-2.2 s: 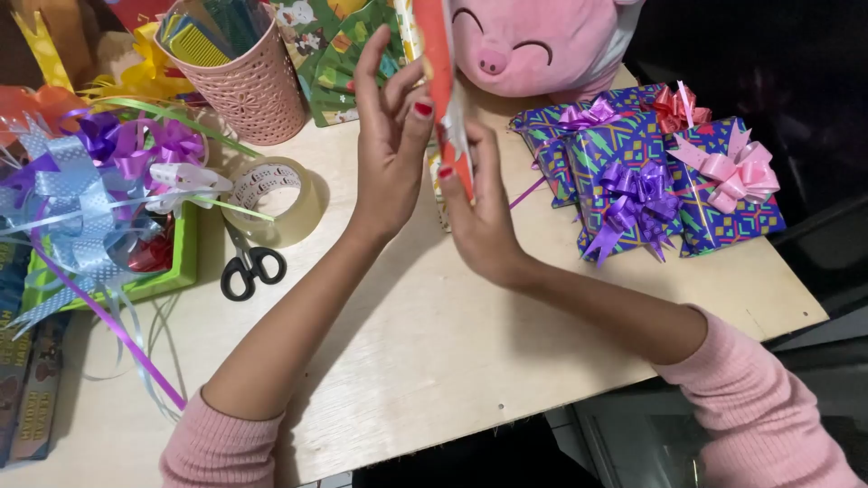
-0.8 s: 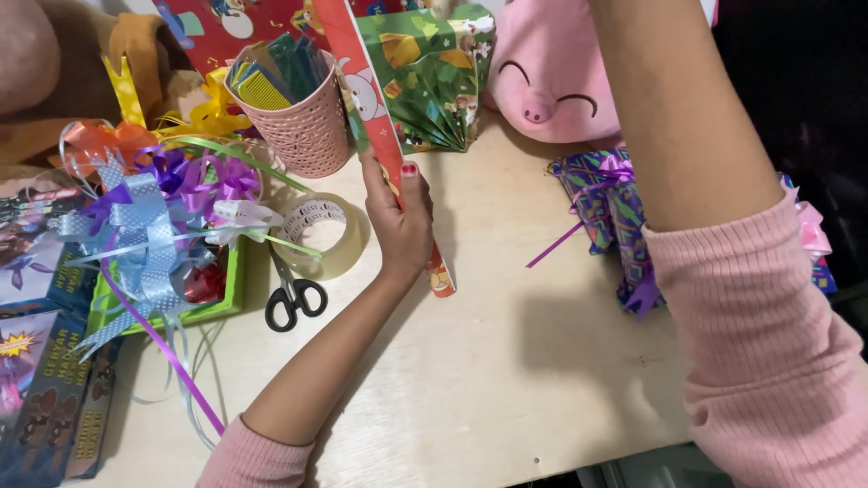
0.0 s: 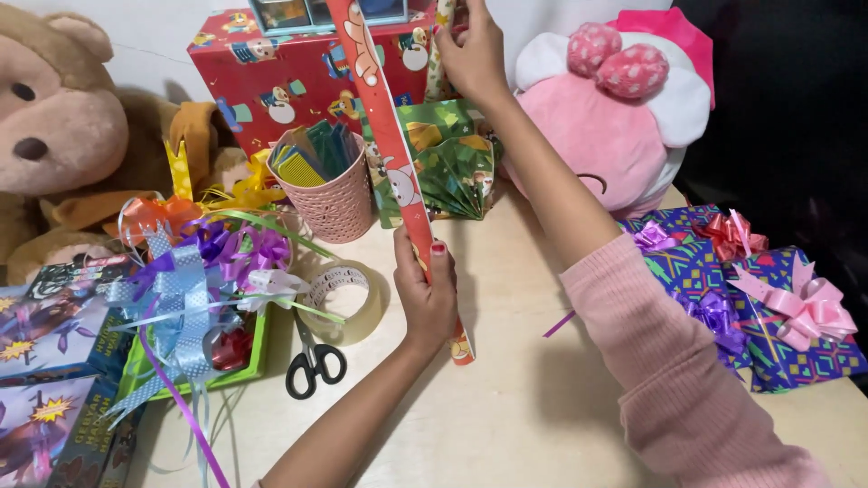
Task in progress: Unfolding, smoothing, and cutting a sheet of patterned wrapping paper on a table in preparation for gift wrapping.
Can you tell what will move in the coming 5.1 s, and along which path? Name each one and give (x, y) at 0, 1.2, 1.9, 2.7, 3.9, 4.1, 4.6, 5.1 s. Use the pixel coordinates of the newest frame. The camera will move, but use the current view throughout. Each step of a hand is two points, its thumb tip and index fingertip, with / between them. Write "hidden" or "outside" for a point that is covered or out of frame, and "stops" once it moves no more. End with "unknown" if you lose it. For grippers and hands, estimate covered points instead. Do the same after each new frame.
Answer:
red cat-print wrapping paper: (393, 156) (404, 177) (413, 184) (498, 237) (508, 361) (513, 373) (487, 397) (484, 401)
white and yellow wrapping paper roll: (441, 47) hidden (484, 82) hidden hidden hidden hidden hidden
left hand: (436, 245)/(433, 226) (438, 246)/(436, 226) (444, 243)/(436, 220) (506, 270)/(515, 241) (470, 406)/(468, 428) (462, 404)/(463, 423) (422, 378)/(455, 384) (404, 354)/(435, 362)

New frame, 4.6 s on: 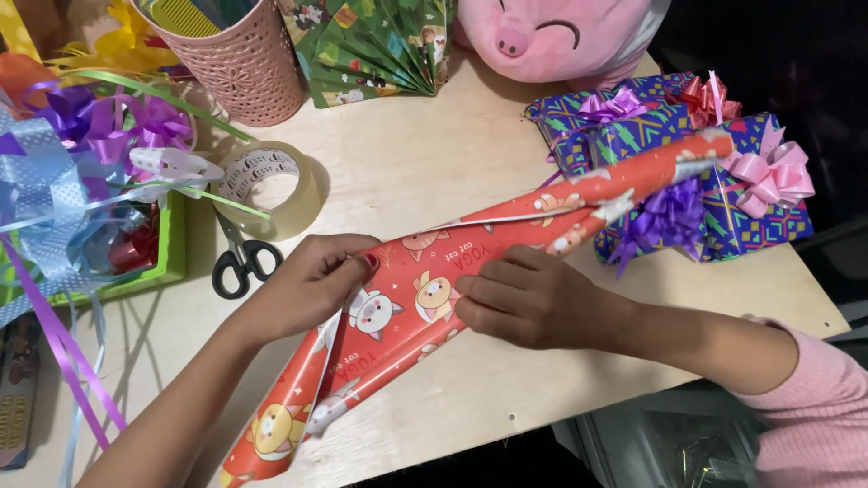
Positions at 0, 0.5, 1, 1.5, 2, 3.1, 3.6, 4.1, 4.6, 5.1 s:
red cat-print wrapping paper: (434, 278) (430, 282) (428, 276) (376, 269) (342, 81) (458, 232) (444, 240) (439, 242) (404, 230) (422, 247)
left hand: (360, 264)/(400, 269) (338, 238)/(375, 246) (305, 223)/(336, 222) (283, 205)/(305, 146) (168, 168)/(171, 145) (390, 283)/(356, 175) (348, 279)/(309, 176) (319, 274)/(290, 162) (271, 259)/(228, 135) (278, 257)/(249, 146)
right hand: (461, 303)/(464, 309) (476, 303)/(480, 313) (478, 293)/(488, 306) (510, 201)/(539, 195) (396, 5)/outside (511, 210)/(505, 185) (532, 209)/(526, 186) (544, 219)/(528, 197) (565, 197)/(541, 155) (545, 199)/(539, 153)

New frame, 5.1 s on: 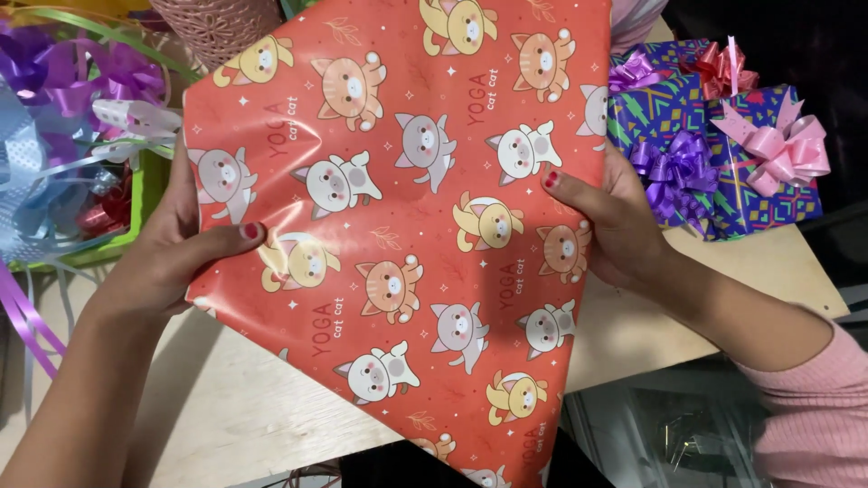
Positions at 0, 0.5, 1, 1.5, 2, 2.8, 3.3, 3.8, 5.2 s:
red cat-print wrapping paper: (414, 224) (405, 220) (403, 211) (388, 203) (387, 219) (409, 235) (406, 245) (408, 264) (438, 263)
clear tape roll: (249, 149) (249, 149) (249, 149) (249, 149) (249, 149) (249, 149) (249, 149) (249, 149) (161, 85)
left hand: (257, 230)/(225, 106) (248, 222)/(227, 118) (238, 215)/(211, 104) (218, 211)/(195, 108) (216, 216)/(202, 124) (263, 267)/(279, 198) (181, 153)/(220, 118) (236, 210)/(257, 162) (200, 168)/(163, 114)
right hand: (548, 176)/(544, 126) (597, 171)/(563, 168) (568, 152)/(566, 130) (586, 154)/(598, 148) (543, 165)/(586, 152) (512, 185)/(517, 149) (506, 193)/(507, 158) (503, 215)/(509, 174) (514, 216)/(509, 153)

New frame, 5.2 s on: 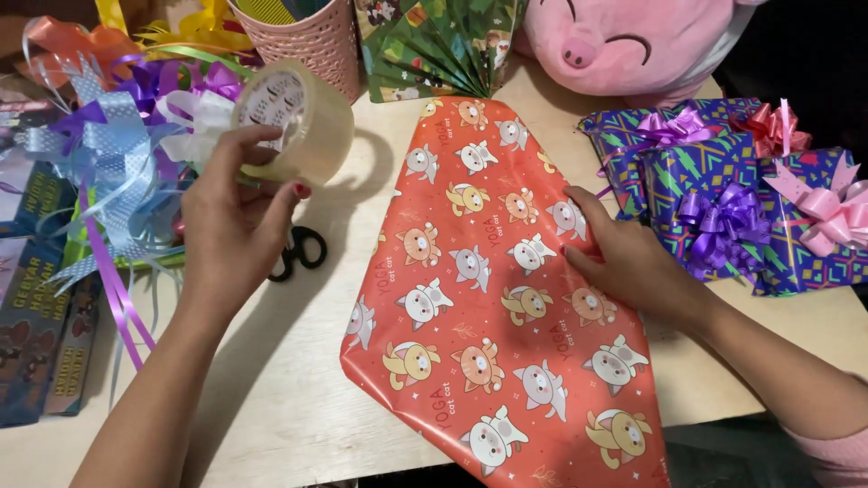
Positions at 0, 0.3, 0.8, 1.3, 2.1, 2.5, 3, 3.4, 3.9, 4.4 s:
red cat-print wrapping paper: (488, 291) (491, 292) (491, 291) (491, 293) (475, 297) (473, 274) (468, 274) (467, 275) (476, 272) (474, 261)
clear tape roll: (294, 122) (181, 73) (130, 125) (157, 139) stops
left hand: (297, 190)/(277, 143) (171, 126)/(150, 96) (150, 160)/(146, 134) (386, 240)/(376, 199) (400, 253)/(356, 171) (367, 223)/(353, 176) (345, 227)/(352, 178) (349, 217)/(301, 154) (313, 208)/(329, 160) (326, 213)/(310, 139)
right hand: (567, 252)/(565, 193) (568, 252)/(566, 194) (566, 253)/(564, 194) (559, 255)/(560, 195) (575, 238)/(570, 196) (583, 222)/(579, 195) (608, 209)/(579, 182) (588, 224)/(564, 199) (589, 236)/(564, 204) (591, 245)/(577, 207)

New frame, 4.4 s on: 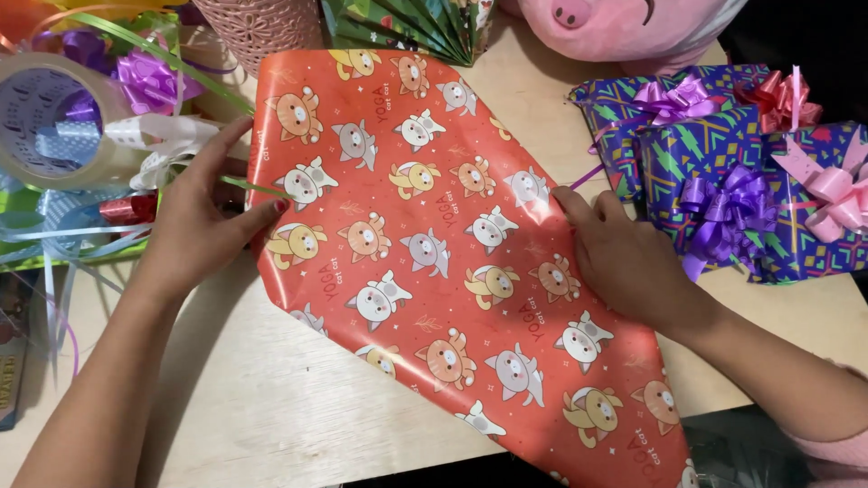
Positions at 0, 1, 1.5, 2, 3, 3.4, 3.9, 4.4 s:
left hand: (278, 207)/(254, 121) (305, 191)/(301, 171) (334, 213)/(329, 203) (416, 405)/(454, 351) (456, 320)/(449, 337) (425, 411)/(418, 412) (427, 364)/(393, 396) (372, 408)/(408, 383)
right hand: (576, 237)/(562, 193) (569, 258)/(523, 228) (550, 300)/(498, 257) (548, 295)/(501, 255) (537, 274)/(498, 235) (539, 271)/(502, 231) (530, 292)/(521, 258) (578, 432)/(534, 299)

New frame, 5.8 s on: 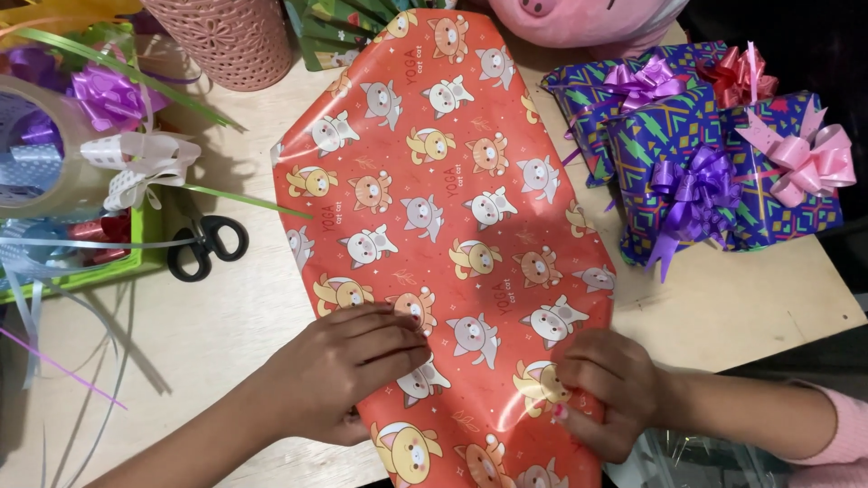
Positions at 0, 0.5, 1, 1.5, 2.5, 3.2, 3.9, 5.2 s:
red cat-print wrapping paper: (441, 251) (449, 253) (456, 263) (466, 262) (465, 190) (413, 188) (422, 171) (446, 296)
left hand: (394, 403)/(427, 356) (395, 400)/(422, 359) (336, 317)/(340, 301) (325, 316)/(343, 287) (347, 345)/(331, 264) (224, 230)/(254, 259) (256, 241)/(268, 269) (370, 345)/(374, 287)
right hand: (566, 405)/(579, 401) (639, 337)/(627, 319) (617, 320)/(606, 297) (623, 327)/(589, 299) (621, 247)/(648, 192) (547, 226)/(572, 125) (582, 213)/(604, 127) (560, 283)/(544, 263)

